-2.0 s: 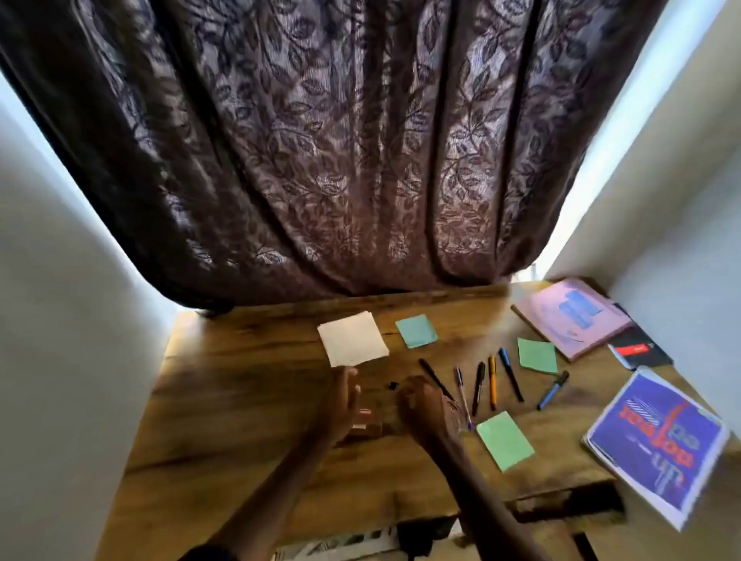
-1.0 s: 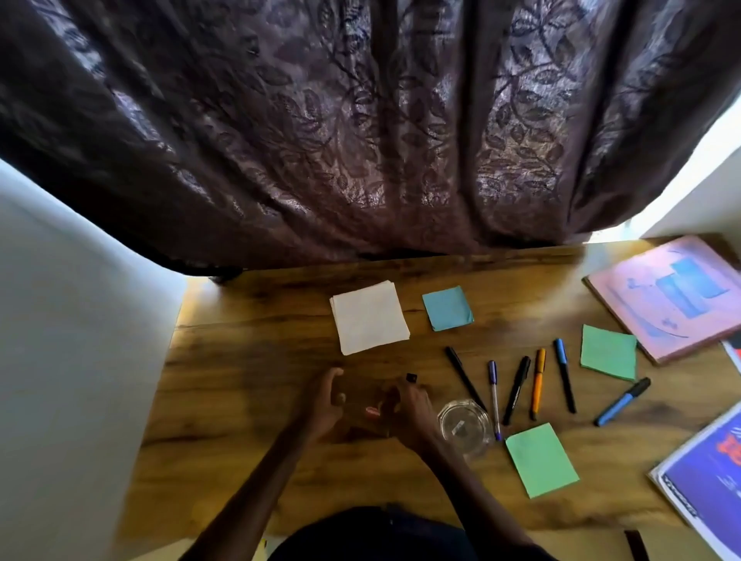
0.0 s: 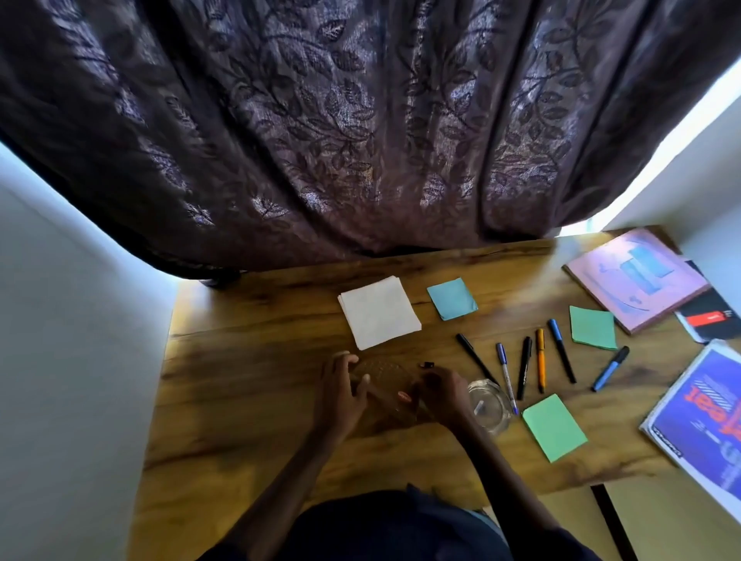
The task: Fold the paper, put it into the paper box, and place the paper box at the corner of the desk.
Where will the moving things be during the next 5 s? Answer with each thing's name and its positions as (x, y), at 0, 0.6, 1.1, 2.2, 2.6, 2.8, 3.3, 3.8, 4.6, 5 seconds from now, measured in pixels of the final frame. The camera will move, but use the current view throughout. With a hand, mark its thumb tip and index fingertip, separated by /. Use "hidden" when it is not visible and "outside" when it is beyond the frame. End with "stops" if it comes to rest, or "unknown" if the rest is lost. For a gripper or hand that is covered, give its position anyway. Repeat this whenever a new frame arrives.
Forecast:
wooden paper holder box: (388, 387) (374, 362) (366, 372) (378, 374) stops
stack of white paper napkins: (380, 312) (380, 312) (380, 312) (380, 312) (375, 312) (376, 313) (377, 312) (377, 308) (380, 287) (385, 302)
left hand: (368, 376)/(358, 360) (355, 365)/(354, 366) (351, 387)/(339, 349) (344, 324)/(338, 309) (349, 310)/(340, 285) (349, 310)/(343, 291) (355, 306)/(343, 289) (359, 297)/(355, 283) (360, 274)/(356, 259) (355, 307)/(353, 298)
right hand: (414, 386)/(418, 393) (374, 386)/(377, 379) (393, 388)/(390, 386) (403, 323)/(419, 329) (392, 327)/(413, 314) (393, 326)/(413, 314) (392, 324)/(412, 311) (392, 310)/(414, 295) (405, 291)/(412, 281) (404, 305)/(411, 300)

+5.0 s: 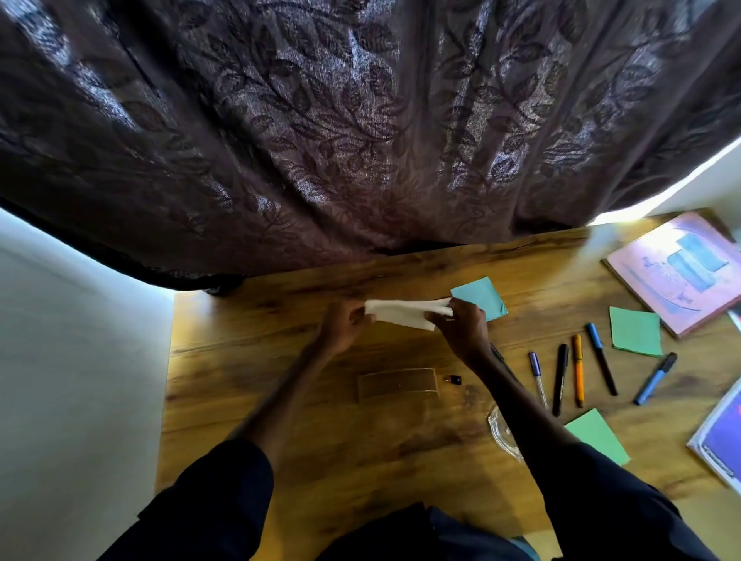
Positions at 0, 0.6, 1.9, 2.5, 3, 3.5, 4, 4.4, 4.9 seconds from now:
stack of white paper napkins: (408, 312) (402, 310) (408, 375) (431, 389) (421, 384) (419, 388) (419, 393) (415, 406) (399, 377)
left hand: (373, 319)/(371, 307) (370, 301)/(368, 303) (349, 347)/(342, 339) (435, 388)/(420, 367) (422, 378)/(411, 360) (425, 381)/(413, 365) (401, 356)/(408, 367) (404, 356)/(408, 346) (355, 371)/(351, 356)
right hand: (429, 316)/(436, 309) (430, 303)/(431, 296) (466, 392)/(464, 385) (437, 375)/(435, 368) (433, 378)/(431, 365) (432, 378)/(430, 365) (414, 387)/(421, 371) (425, 379)/(423, 371) (415, 364)/(409, 358)

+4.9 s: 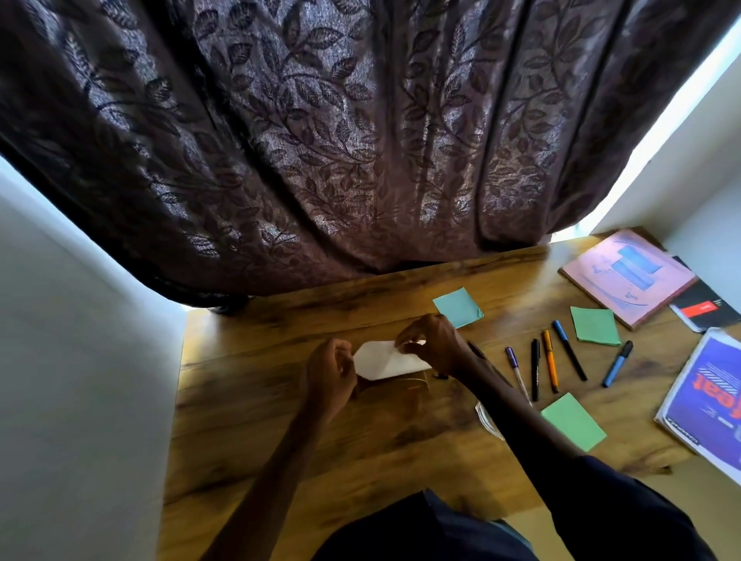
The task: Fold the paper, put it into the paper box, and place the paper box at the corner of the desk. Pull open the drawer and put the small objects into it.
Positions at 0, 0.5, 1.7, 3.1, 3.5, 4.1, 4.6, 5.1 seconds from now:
wooden paper holder box: (391, 385) (391, 385) (390, 385) (298, 345) (210, 355) (208, 357) (211, 366) (211, 366)
stack of white paper napkins: (390, 360) (397, 363) (390, 372) (286, 345) (198, 356) (193, 352) (194, 378) (194, 378)
left hand: (352, 357)/(348, 345) (391, 371)/(380, 347) (366, 379)/(364, 357) (302, 362)/(269, 360) (217, 369)/(190, 377) (235, 373)/(183, 360) (340, 372)/(330, 345) (421, 412)/(421, 398)
right hand: (404, 349)/(398, 344) (402, 345)/(400, 340) (408, 395)/(407, 350) (343, 373)/(341, 374) (285, 361)/(285, 366) (305, 369)/(303, 373) (375, 382)/(372, 382) (440, 413)/(443, 422)

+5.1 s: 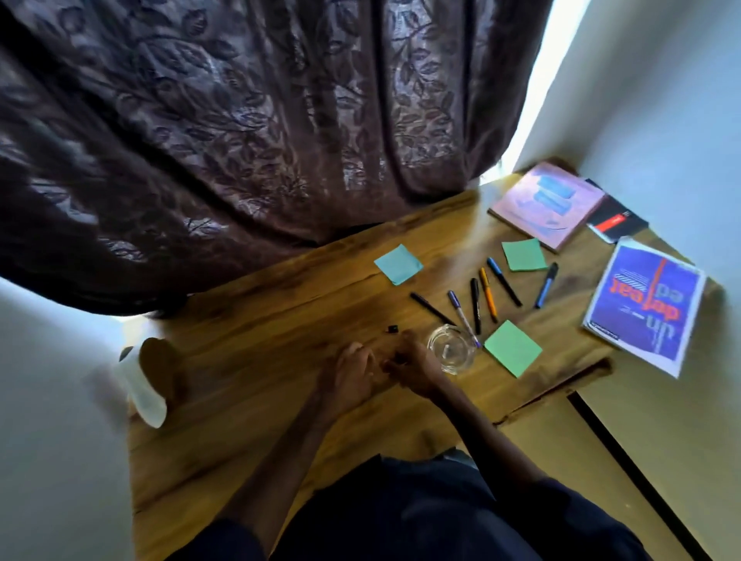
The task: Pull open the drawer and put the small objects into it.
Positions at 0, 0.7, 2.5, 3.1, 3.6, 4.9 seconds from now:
wooden desk drawer: hidden hidden (619, 376) (610, 374) (603, 378) (637, 427)
left hand: (372, 366)/(372, 353) (425, 339)/(415, 347) (605, 412)/(606, 411) (567, 386)/(577, 390) (558, 373)/(555, 373) (666, 542)/(677, 528)
right hand: (390, 363)/(393, 370) (455, 349)/(450, 339) (645, 422)/(637, 416) (655, 344)/(639, 344) (642, 335)/(619, 340) outside/(729, 487)

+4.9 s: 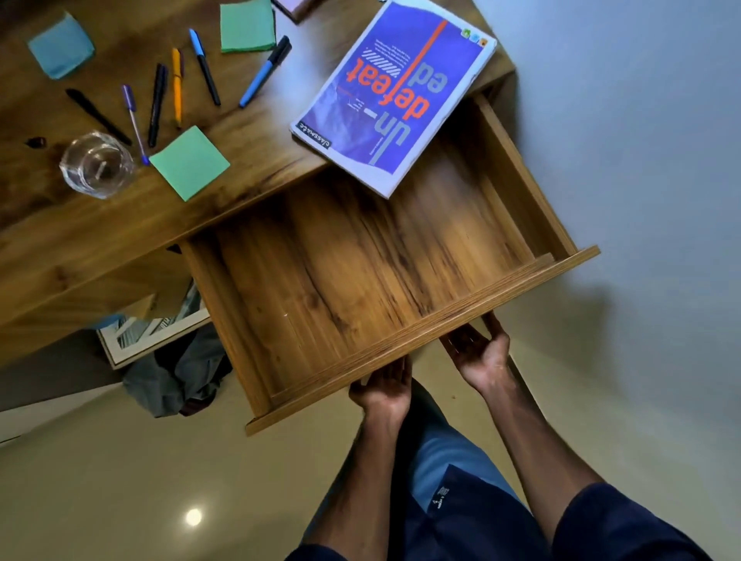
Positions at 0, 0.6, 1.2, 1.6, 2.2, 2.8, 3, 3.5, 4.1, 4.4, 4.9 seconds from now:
wooden desk drawer: (376, 260) (396, 294) (404, 279) stops
small black USB drive: (36, 142) (36, 142) (36, 142) (36, 142) (36, 142) (36, 142) (36, 142) (36, 142) (36, 142) (36, 142) (16, 140)
left hand: (357, 366)/(387, 354) (388, 417)/(415, 405) (430, 430)/(453, 424) (348, 461)/(363, 450) (136, 470)/(161, 466) outside outside outside outside outside (1, 174)/outside
right hand: (481, 312)/(455, 317) (512, 371)/(487, 369) (492, 405)/(482, 407) (387, 413)/(374, 417) (176, 453)/(171, 453) outside/(8, 414) outside outside outside (5, 136)/(14, 125) (14, 144)/(23, 141)

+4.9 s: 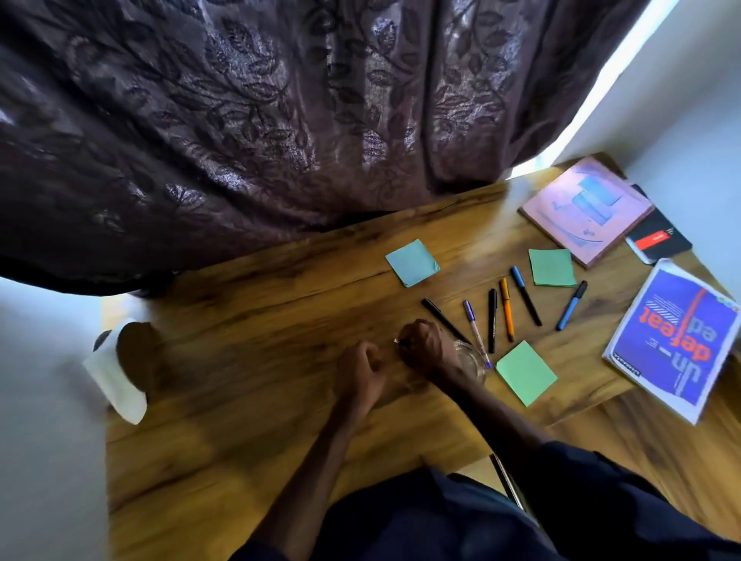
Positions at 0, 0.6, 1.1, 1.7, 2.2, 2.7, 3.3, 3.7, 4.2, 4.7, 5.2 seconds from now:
small black USB drive: (401, 341) (578, 459) (554, 460) (544, 445) (544, 447) (550, 468) (577, 485) hidden hidden hidden hidden
clear glass cup: (467, 363) (467, 363) (467, 363) (467, 363) (467, 363) (467, 363) (467, 363) (467, 363) (467, 363) (460, 369) (417, 366)
left hand: (380, 365)/(378, 352) (548, 455)/(546, 450) (554, 482)/(552, 458) (547, 474)/(552, 461) (548, 478)/(549, 466) (547, 475)/(549, 466) (556, 475)/(564, 467) (505, 428)/(515, 421) (456, 392)/(464, 387) (450, 366)/(426, 353) (398, 378)/(395, 386)
right hand: (400, 345)/(402, 341) (568, 466)/(571, 463) (547, 464)/(547, 464) (539, 453)/(539, 448) (541, 454)/(538, 450) (544, 473)/(544, 474) (574, 468)/(582, 459) (545, 419)/(551, 411) (499, 396)/(502, 392) (482, 374)/(481, 380) (444, 355)/(441, 357)

